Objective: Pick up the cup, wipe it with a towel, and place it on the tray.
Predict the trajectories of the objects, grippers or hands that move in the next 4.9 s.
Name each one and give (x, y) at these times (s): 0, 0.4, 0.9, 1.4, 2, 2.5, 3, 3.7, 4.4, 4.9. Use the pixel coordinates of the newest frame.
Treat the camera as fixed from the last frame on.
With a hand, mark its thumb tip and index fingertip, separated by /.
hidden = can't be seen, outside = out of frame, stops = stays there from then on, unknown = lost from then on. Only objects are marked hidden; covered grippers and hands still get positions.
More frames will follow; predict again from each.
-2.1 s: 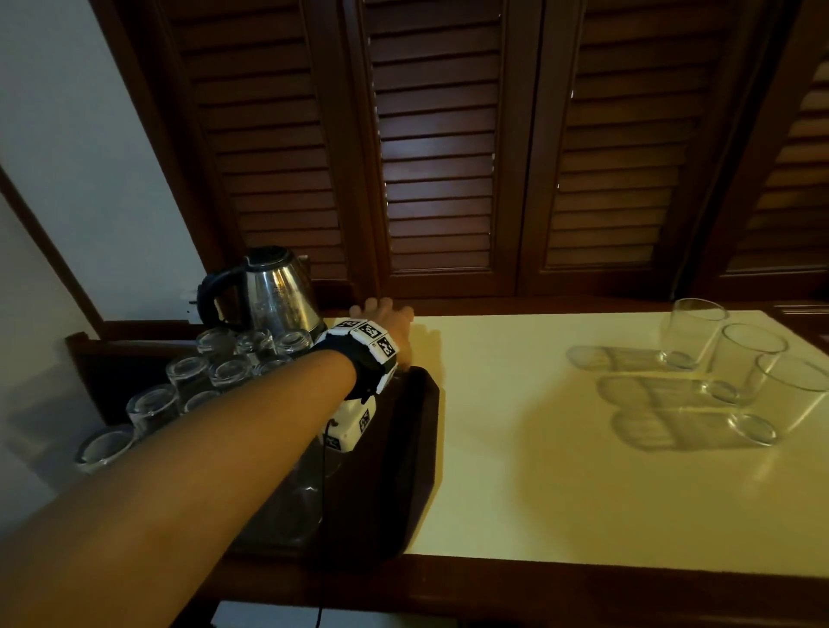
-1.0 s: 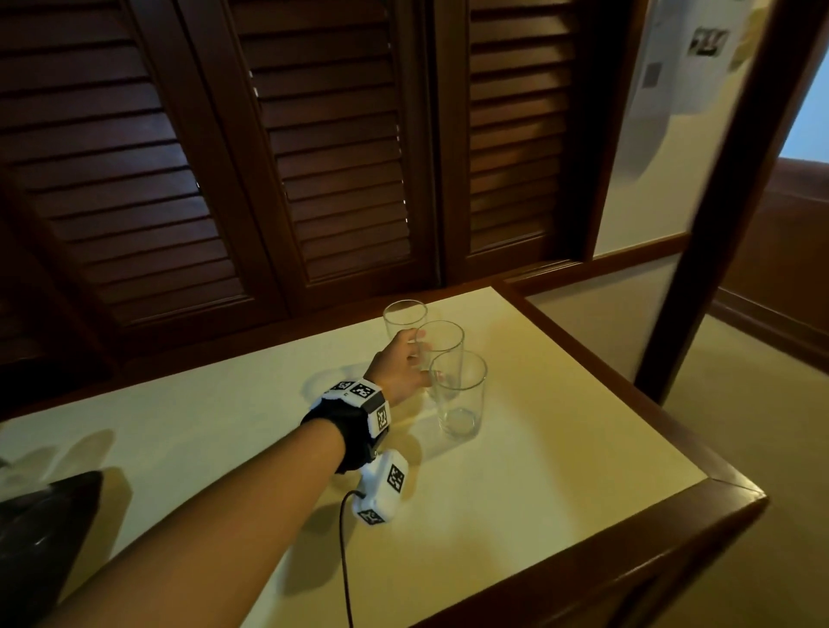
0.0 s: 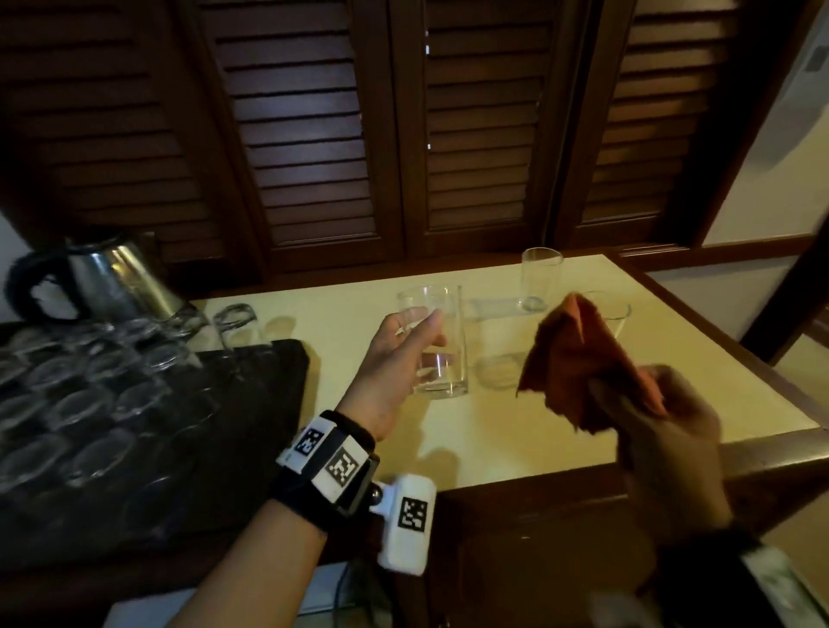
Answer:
clear drinking glass: hidden (337, 357) (344, 374) (349, 368) (339, 391) (344, 392) (364, 381) (353, 390) stops
red cloth towel: hidden (378, 374) (383, 384) (382, 384) (373, 390) (379, 393) (396, 384) (389, 392) (400, 410) (401, 410)

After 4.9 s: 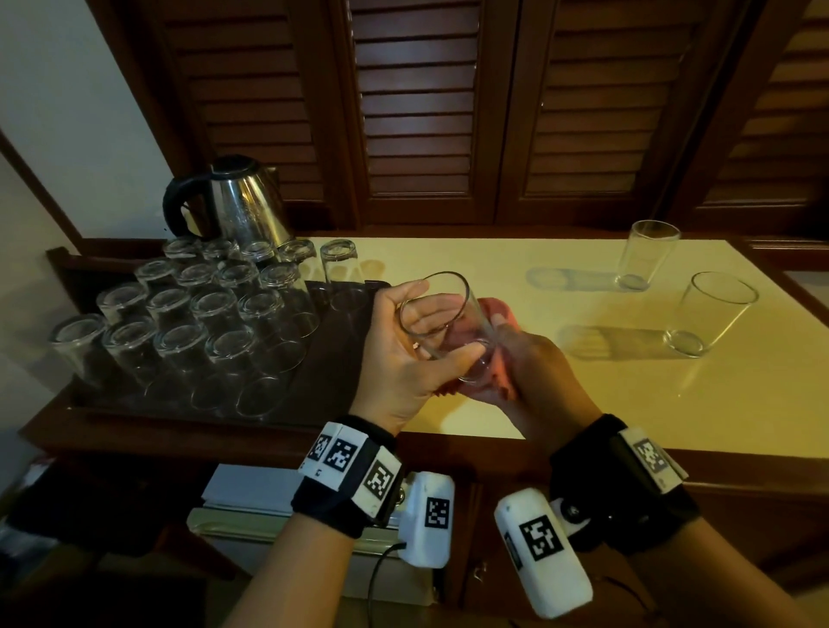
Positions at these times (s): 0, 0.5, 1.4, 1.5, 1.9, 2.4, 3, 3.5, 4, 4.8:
clear drinking glass: (446, 326) (450, 320) (420, 371) (422, 374) (424, 381) (419, 382) (432, 373) (443, 338) (441, 328) (425, 323)
red cloth towel: (490, 352) (476, 376) (463, 357) (465, 364) (478, 360) (458, 350) (446, 379) (448, 344) (449, 334) (433, 325)
left hand: (480, 359)/(430, 291) (471, 319)/(438, 271) (458, 382)/(449, 320) (460, 391)/(458, 325) (469, 401)/(467, 335) (450, 384)/(455, 342) (438, 361)/(453, 335) (452, 382)/(423, 298) (447, 367)/(419, 296) (433, 356)/(404, 294)
right hand: (493, 317)/(458, 325) (491, 323)/(464, 337) (474, 364)/(450, 376) (478, 381)/(448, 385) (472, 356)/(482, 324) (460, 363)/(446, 328) (449, 392)/(434, 358) (448, 358)/(445, 329) (454, 356)/(447, 325) (444, 330)/(433, 312)

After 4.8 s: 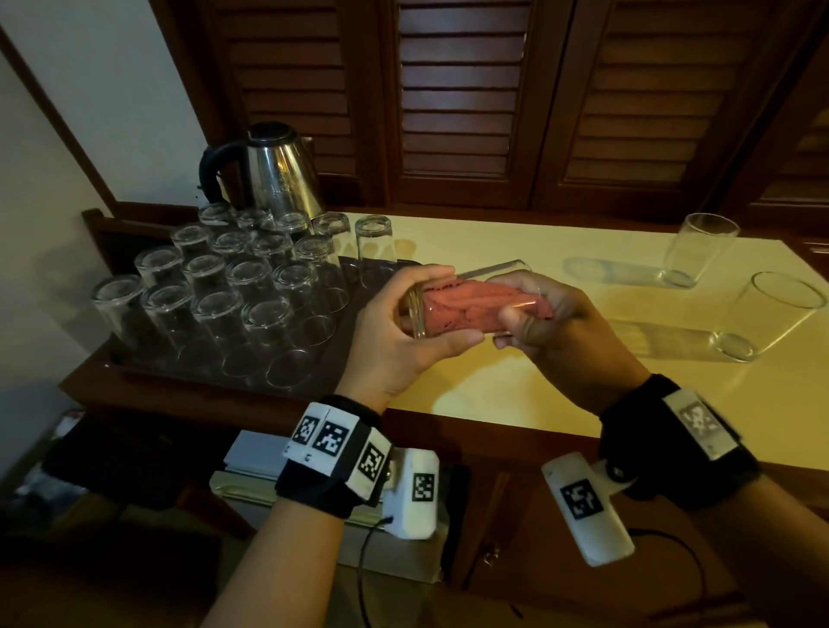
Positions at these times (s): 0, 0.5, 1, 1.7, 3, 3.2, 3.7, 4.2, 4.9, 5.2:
clear drinking glass: (471, 304) (461, 324) hidden hidden (354, 262) stops
clear drinking glass: (765, 316) (765, 316) (765, 316) (765, 316) (765, 316) (765, 316) hidden hidden (415, 192) (444, 197)
red cloth towel: (479, 307) (474, 326) hidden hidden hidden hidden hidden hidden (447, 212) (470, 190)
right hand: (491, 313)/(479, 293) (491, 321)/(466, 308) unknown

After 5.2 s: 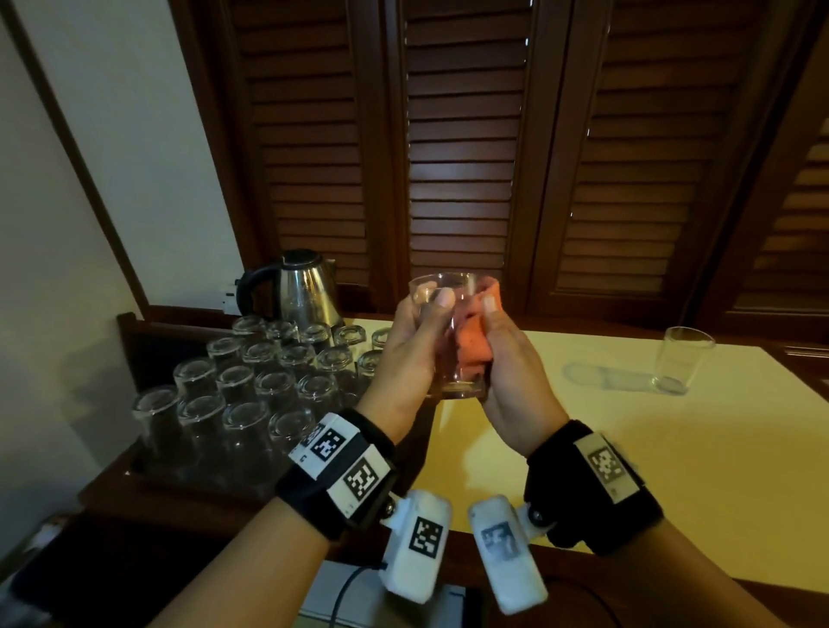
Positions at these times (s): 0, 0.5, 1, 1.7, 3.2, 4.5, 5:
clear drinking glass: (455, 334) (450, 300) (472, 305) (455, 300) (477, 298) (468, 283) (469, 293)
red cloth towel: (475, 328) (481, 316) (497, 313) (484, 313) (498, 319) (484, 305) (486, 307)
left hand: (452, 287)/(455, 288) (449, 261)/(449, 259) (471, 252)/(484, 263) (465, 270)/(460, 256) (482, 257)/(500, 274) (462, 243)/(484, 265) (464, 251)/(450, 265)
right hand: (481, 296)/(453, 288) (486, 307)/(472, 257) (493, 288)/(485, 256) (485, 290)/(486, 252) (507, 284)/(485, 260) (502, 271)/(479, 252) (494, 281)/(481, 252)

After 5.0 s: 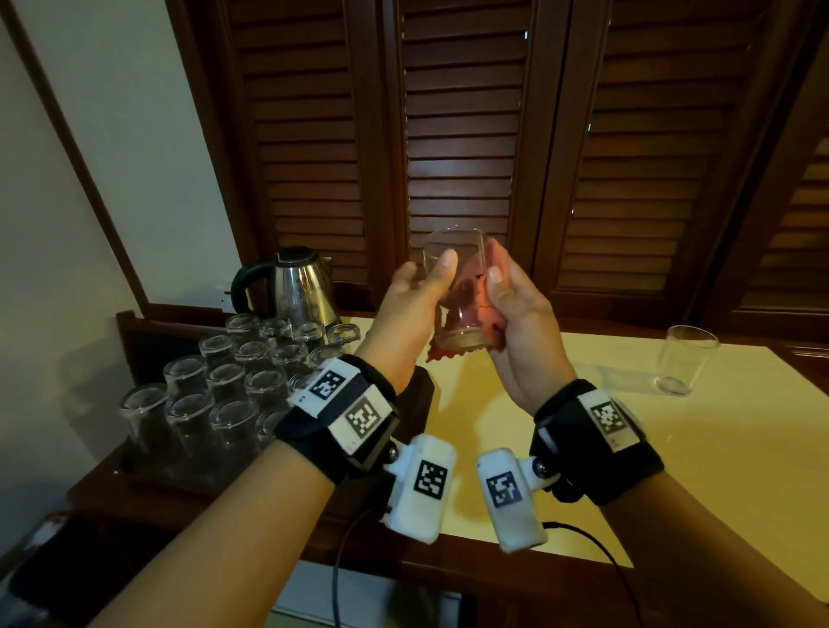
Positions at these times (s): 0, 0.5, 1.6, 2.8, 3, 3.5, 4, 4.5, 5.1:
clear drinking glass: (460, 289) (459, 298) (457, 316) (449, 312) (441, 306) (431, 312) (441, 292) (448, 295) (460, 311)
red cloth towel: (477, 303) (483, 299) (475, 325) (470, 323) (469, 308) (462, 312) (470, 336) stops
left hand: (453, 244)/(441, 260) (463, 265)/(447, 261) (444, 280)/(454, 292) (458, 263)/(482, 295) (458, 267)/(456, 281) (464, 283)/(464, 300) (446, 283)/(434, 276) (475, 323)/(433, 271) (486, 340)/(447, 282)
right hand: (485, 276)/(472, 247) (481, 281)/(483, 242) (484, 299)/(468, 278) (474, 293)/(466, 265) (461, 289)/(474, 248) (461, 295)/(461, 257) (503, 293)/(469, 289) (489, 292)/(460, 288) (482, 293)/(460, 291)

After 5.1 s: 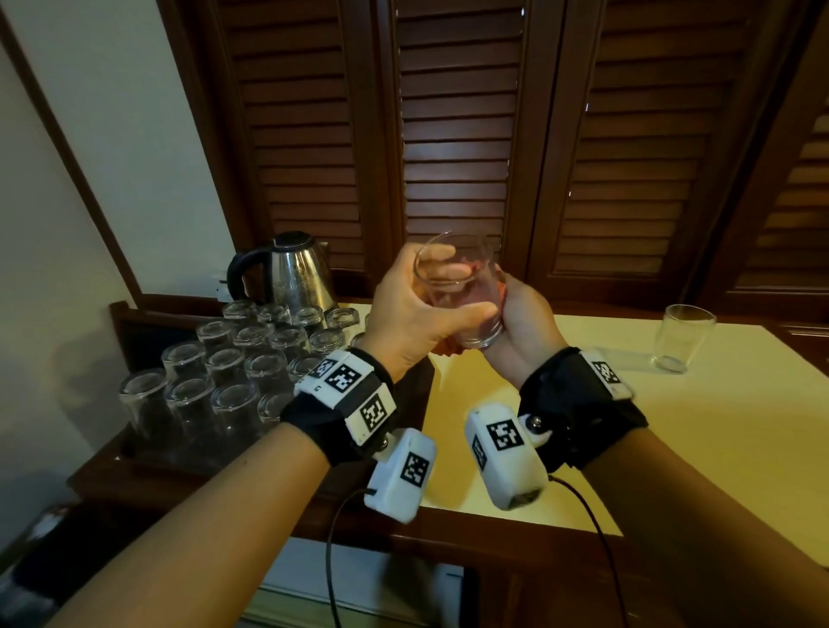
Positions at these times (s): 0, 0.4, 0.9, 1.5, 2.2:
clear drinking glass: (461, 289) (434, 302) (432, 333) (432, 343) (419, 353)
red cloth towel: (469, 315) (488, 352) (486, 273) (470, 314) (472, 336)
left hand: (489, 315)/(448, 258) (469, 307)/(433, 266) (472, 346)/(453, 302) (487, 367)/(468, 323) (465, 373)/(463, 334)
right hand: (483, 271)/(460, 270) (502, 296)/(482, 305) (513, 262)/(504, 237) (480, 332)/(488, 347) (483, 353)/(460, 341)

